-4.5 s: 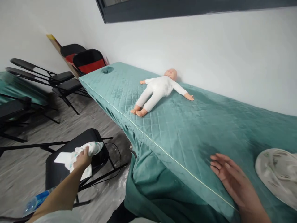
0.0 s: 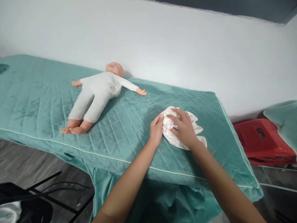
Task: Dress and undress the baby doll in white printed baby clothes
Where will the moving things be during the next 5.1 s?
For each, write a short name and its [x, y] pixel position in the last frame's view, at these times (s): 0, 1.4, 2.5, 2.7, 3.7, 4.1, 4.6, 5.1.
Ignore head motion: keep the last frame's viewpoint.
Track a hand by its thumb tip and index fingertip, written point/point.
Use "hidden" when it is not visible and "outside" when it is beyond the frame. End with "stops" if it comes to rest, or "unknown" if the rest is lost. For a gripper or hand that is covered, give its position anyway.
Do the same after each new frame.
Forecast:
white printed baby shirt: [179, 131] [181, 134] [186, 127] [171, 127] [168, 116] [168, 112] stops
white printed baby pants: [175, 121] [229, 139] [228, 144] stops
left hand: [163, 115]/[166, 113] [167, 119]/[165, 115] [137, 89]/[141, 84] [146, 101]/[145, 97] [161, 104]/[154, 96] [162, 100]/[155, 93] stops
right hand: [172, 125]/[167, 117] [212, 135]/[218, 124] [235, 112]/[225, 108] [200, 111]/[194, 105] [172, 107]/[181, 99] [172, 103]/[180, 96] stops

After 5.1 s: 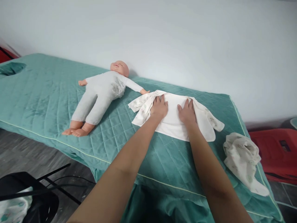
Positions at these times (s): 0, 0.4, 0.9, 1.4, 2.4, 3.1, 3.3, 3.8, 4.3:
white printed baby shirt: [173, 115] [173, 115] [174, 116] [174, 117] [175, 118] [176, 117] [178, 118] [178, 118] [181, 119]
left hand: [167, 102]/[162, 95] [167, 103]/[162, 96] [169, 112]/[165, 105] [159, 128]/[157, 129] [135, 109]/[134, 101] [131, 97]/[131, 93] [127, 97]/[129, 90] [128, 99]/[129, 95] [148, 125]/[148, 119]
right hand: [179, 105]/[188, 100] [178, 105]/[187, 101] [175, 112]/[184, 106] [183, 136]/[182, 134] [158, 103]/[162, 98] [163, 105]/[163, 98] [163, 105]/[163, 98] [163, 105]/[163, 98] [167, 105]/[166, 99]

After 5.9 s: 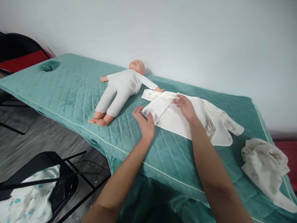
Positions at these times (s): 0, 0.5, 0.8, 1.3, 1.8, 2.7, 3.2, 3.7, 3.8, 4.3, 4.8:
white printed baby shirt: [188, 119] [185, 117] [184, 116] [182, 114] [184, 115] [184, 115] [190, 117] [189, 117] [188, 117] [183, 116] [185, 116]
left hand: [149, 113]/[145, 108] [160, 117]/[163, 113] [172, 122]/[176, 119] [203, 127]/[202, 122] [216, 145]/[218, 139] [215, 136]/[212, 135] [191, 118]/[191, 113] [179, 103]/[178, 94] [179, 103]/[178, 94] [180, 102]/[177, 96] [179, 101]/[178, 92]
right hand: [176, 99]/[176, 95] [216, 111]/[220, 107] [227, 121]/[229, 119] [234, 121]/[244, 118] [213, 115]/[211, 110] [210, 115]/[211, 107] [216, 113]/[211, 108] [214, 112]/[209, 104] [203, 112]/[201, 104] [191, 108]/[201, 103] [196, 108]/[204, 103]

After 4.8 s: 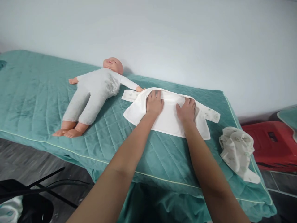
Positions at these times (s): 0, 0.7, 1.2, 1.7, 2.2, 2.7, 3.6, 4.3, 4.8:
baby doll: [98, 84] [98, 84] [97, 86] [115, 78] [177, 102] [174, 104] [181, 108] [181, 107] [180, 105]
white printed baby shirt: [169, 113] [170, 114] [152, 115] [152, 115] [152, 115] [152, 115] [152, 115] [153, 116] [153, 110]
left hand: [162, 100]/[160, 91] [126, 91]/[128, 85] [79, 84]/[90, 92] [92, 72]/[105, 80] [168, 101]/[168, 99] [153, 101]/[154, 99] [142, 97]/[143, 96] [151, 99]/[153, 99] [144, 99]/[144, 100]
right hand: [178, 105]/[185, 99] [144, 96]/[143, 90] unknown

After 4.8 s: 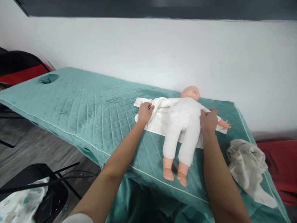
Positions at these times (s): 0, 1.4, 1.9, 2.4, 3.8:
baby doll: [186, 113] [173, 112] [173, 112] [173, 112] [172, 109]
white printed baby shirt: [160, 116] [161, 108] [166, 109] [165, 111] [166, 107]
left hand: [153, 106]/[152, 107] [182, 105]/[179, 108] [151, 126]/[156, 117] [157, 131]/[160, 129] [200, 110]/[205, 110]
right hand: [203, 112]/[209, 109] [184, 112]/[187, 105] [184, 112]/[187, 104] [184, 113]/[187, 104] [184, 116]/[181, 107]

